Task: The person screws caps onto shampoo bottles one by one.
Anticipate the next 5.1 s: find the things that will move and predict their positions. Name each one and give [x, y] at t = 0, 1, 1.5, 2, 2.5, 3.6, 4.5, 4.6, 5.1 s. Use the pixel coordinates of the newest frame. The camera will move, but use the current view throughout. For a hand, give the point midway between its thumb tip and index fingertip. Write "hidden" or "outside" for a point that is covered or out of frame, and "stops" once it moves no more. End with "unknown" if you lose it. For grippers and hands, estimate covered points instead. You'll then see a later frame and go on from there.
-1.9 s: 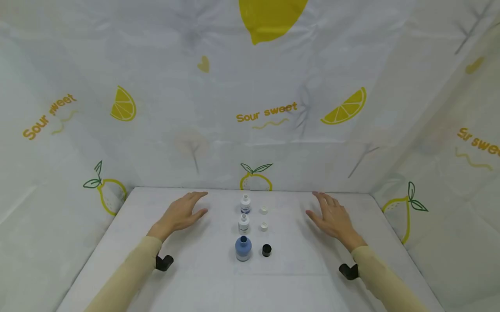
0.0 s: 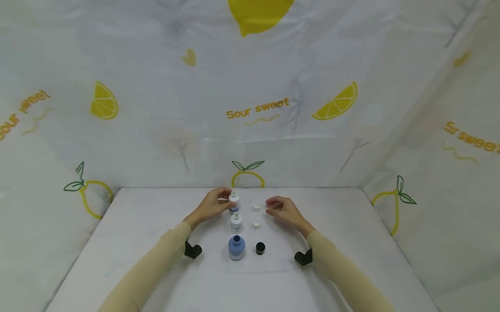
small white bottle cap: [256, 207] [258, 200] [249, 191] stops
right hand: [272, 208] [263, 203] [255, 194] [253, 192] [250, 191] stops

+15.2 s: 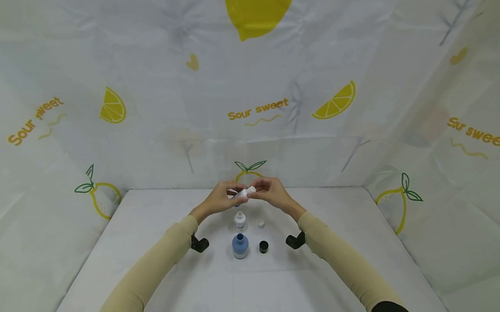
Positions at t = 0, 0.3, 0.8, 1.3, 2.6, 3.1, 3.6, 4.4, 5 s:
small white bottle cap: [252, 190] [252, 190] [252, 190] [250, 189] [251, 190] [251, 190] [251, 189] [241, 192] [241, 193]
right hand: [255, 193] [255, 192] [255, 192] [256, 191] [255, 192] [255, 192] [255, 191] [270, 197] [273, 201]

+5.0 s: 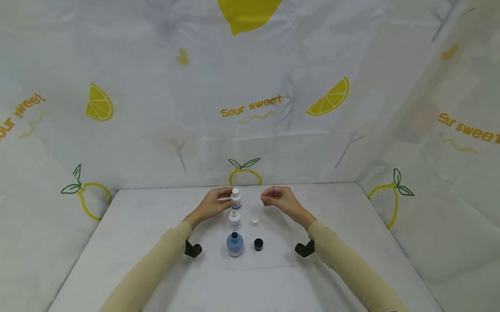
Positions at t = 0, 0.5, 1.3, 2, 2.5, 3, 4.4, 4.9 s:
small white bottle cap: [255, 221] [255, 221] [255, 221] [255, 221] [255, 219] [252, 207] [247, 205] [244, 205]
left hand: [240, 198] [232, 208] [241, 220] [241, 215] stops
right hand: [267, 199] [268, 200] [271, 205] [262, 220] [259, 223] [256, 211] [251, 207] [249, 206]

